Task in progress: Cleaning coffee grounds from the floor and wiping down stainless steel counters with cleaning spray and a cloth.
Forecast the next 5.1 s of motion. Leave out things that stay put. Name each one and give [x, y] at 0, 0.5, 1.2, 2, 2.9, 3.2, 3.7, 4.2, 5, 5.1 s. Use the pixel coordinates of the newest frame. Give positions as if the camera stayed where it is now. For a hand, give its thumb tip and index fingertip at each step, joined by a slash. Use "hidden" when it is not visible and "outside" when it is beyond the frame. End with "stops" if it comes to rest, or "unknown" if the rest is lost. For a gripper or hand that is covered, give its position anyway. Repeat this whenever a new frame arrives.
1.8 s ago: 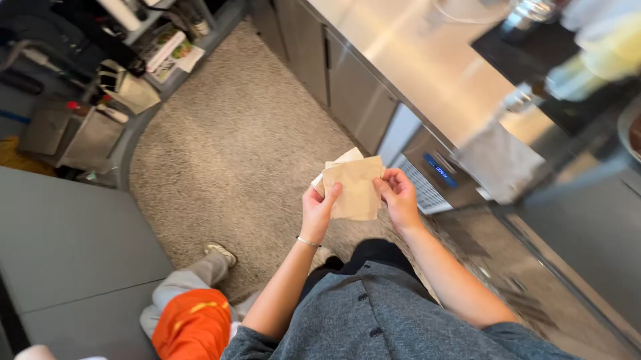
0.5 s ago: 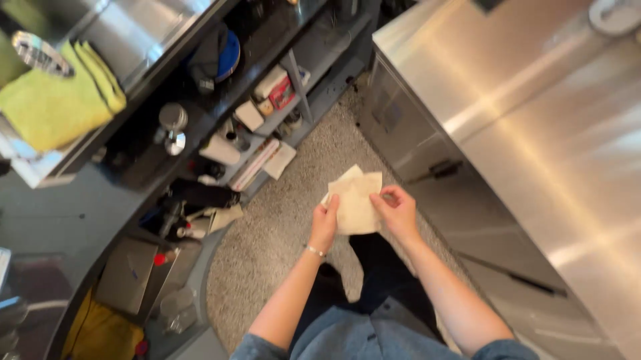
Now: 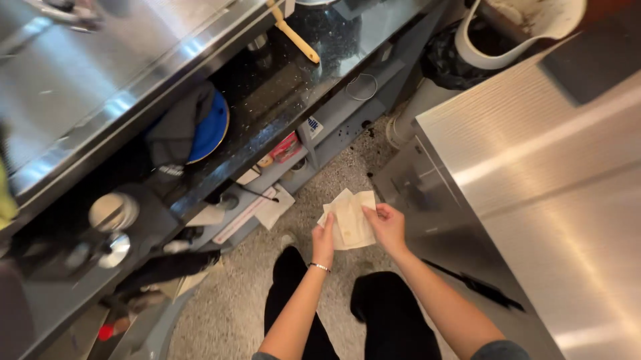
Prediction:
stack of beige paper napkins: [350, 219] [344, 179] [342, 189] [342, 194] [332, 197] stops
beige paper napkin: hidden hidden hidden hidden [350, 168] [350, 150] [339, 128] [324, 149] [343, 139] [341, 133]
left hand: [331, 216]/[340, 215] [332, 170]/[334, 169] [323, 183]/[325, 188] [322, 197]/[307, 198] [347, 170]/[347, 167] [349, 152]/[350, 146] [332, 142]/[334, 131] [331, 144]/[331, 139] [344, 146]/[341, 142] [344, 140]/[340, 136]
right hand: [365, 209]/[367, 209] [351, 173]/[354, 174] [352, 177]/[352, 175] [350, 180]/[352, 178] [365, 195]/[366, 191] [359, 167]/[359, 159] [365, 167]/[366, 166] [357, 164]/[360, 160] stops

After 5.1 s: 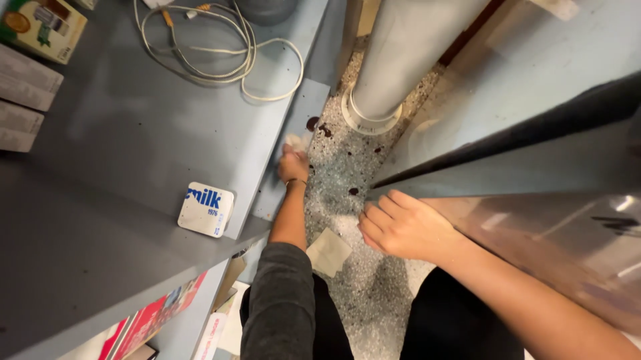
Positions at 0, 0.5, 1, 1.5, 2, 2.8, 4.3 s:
beige paper napkin: [293, 144] [299, 114] [314, 150] [325, 176] [331, 223] [371, 172] [354, 203]
left hand: [304, 153]/[294, 149] [310, 123]/[298, 107] [318, 163]/[322, 152] [304, 186]/[317, 166] [319, 217]/[321, 200] [265, 239]/[264, 218] [291, 256]/[257, 253]
right hand: [367, 228]/[371, 217] [361, 233]/[371, 223] [361, 229]/[369, 220] [352, 241]/[330, 225] [326, 216]/[318, 202] [349, 191]/[358, 173] [362, 191]/[350, 187]

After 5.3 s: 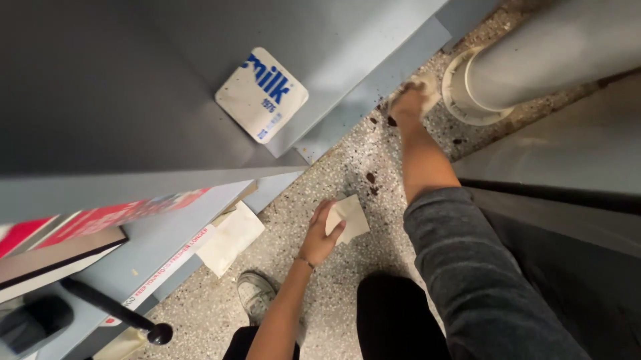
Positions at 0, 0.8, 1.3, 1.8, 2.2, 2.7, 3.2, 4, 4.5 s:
stack of beige paper napkins: [349, 218] [349, 218] [349, 218] [349, 218] [349, 218] [349, 218] [349, 218] [334, 223] [320, 248]
beige paper napkin: [421, 92] [431, 113] [379, 134] [451, 128] [422, 131] [464, 130] [432, 129] [363, 128] [357, 153]
left hand: [344, 222]/[335, 200] [332, 231]/[322, 215] [324, 229]/[314, 213] [322, 231]/[318, 217] [330, 217]/[323, 199] [336, 214]/[328, 196] [338, 207]/[334, 189] [342, 249]/[331, 218] [326, 253]/[310, 234]
right hand: [412, 85]/[409, 84] [431, 112]/[439, 110] [381, 143]/[383, 132] [452, 130]/[458, 137] [426, 130]/[437, 127] [440, 131]/[466, 134] [416, 140]/[430, 130] [359, 145]/[358, 127] [362, 165]/[352, 147]

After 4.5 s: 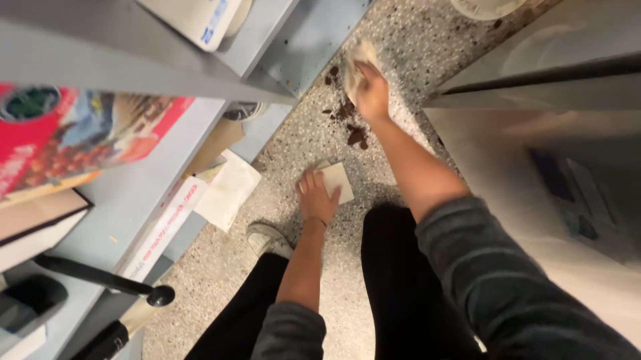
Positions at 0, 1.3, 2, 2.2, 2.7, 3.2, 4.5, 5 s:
stack of beige paper napkins: [333, 184] [282, 202] stops
beige paper napkin: [361, 68] [348, 123] [332, 77] [331, 114] [385, 156] [361, 158] [345, 145] [340, 142]
beige paper napkin: hidden hidden [276, 174] [300, 164] [293, 159] [320, 129] [335, 145] [330, 148]
left hand: [339, 189]/[319, 170] [266, 212]/[263, 212] [277, 188]/[275, 190] [314, 179]/[310, 178] [313, 177]/[301, 152] [326, 143]/[331, 124] [345, 155]/[331, 140] [342, 153]/[332, 147]
right hand: [368, 82]/[354, 61] [361, 137]/[346, 121] [326, 98]/[324, 75] [345, 126]/[334, 125] [384, 171]/[385, 151] [356, 170]/[371, 149] [336, 169]/[339, 141] [339, 158]/[341, 135]

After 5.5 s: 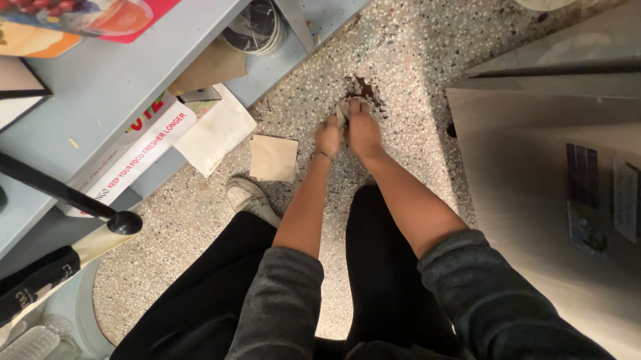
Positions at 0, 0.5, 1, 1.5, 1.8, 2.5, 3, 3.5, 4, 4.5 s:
beige paper napkin: [351, 106] [349, 120] [356, 133] [367, 209] hidden hidden hidden hidden hidden hidden
beige paper napkin: [342, 113] [345, 125] [353, 137] [347, 209] hidden hidden hidden hidden hidden hidden
left hand: [334, 116]/[337, 117] [319, 113]/[333, 115] [309, 115]/[324, 96] unknown
right hand: [350, 125]/[354, 101] [358, 122]/[350, 103] [386, 145]/[366, 120] [451, 302]/[404, 222] unknown

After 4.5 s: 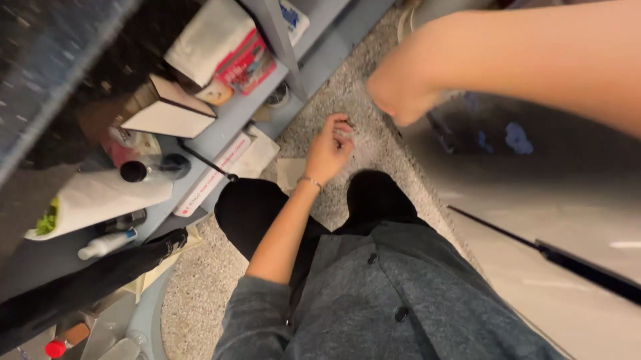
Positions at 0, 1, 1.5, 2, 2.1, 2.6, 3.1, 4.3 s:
stack of beige paper napkins: [290, 173] [297, 164] [297, 168] [298, 166] [298, 164] [290, 160] [290, 160] [286, 166]
beige paper napkin: hidden hidden hidden hidden hidden [327, 142] [322, 135] [326, 123]
left hand: [348, 137]/[346, 123] [292, 153]/[292, 146] [290, 157]/[291, 157] [295, 162]/[294, 162] [296, 162]/[294, 162] [323, 139]/[322, 138] [319, 151]/[310, 147] [293, 178]/[291, 168]
right hand: [407, 115]/[414, 104] [325, 164]/[324, 164] [329, 160]/[327, 161] [328, 162]/[326, 163] [329, 162]/[327, 162] [333, 147]/[333, 145] [332, 141]/[332, 130] [331, 131]/[321, 127]

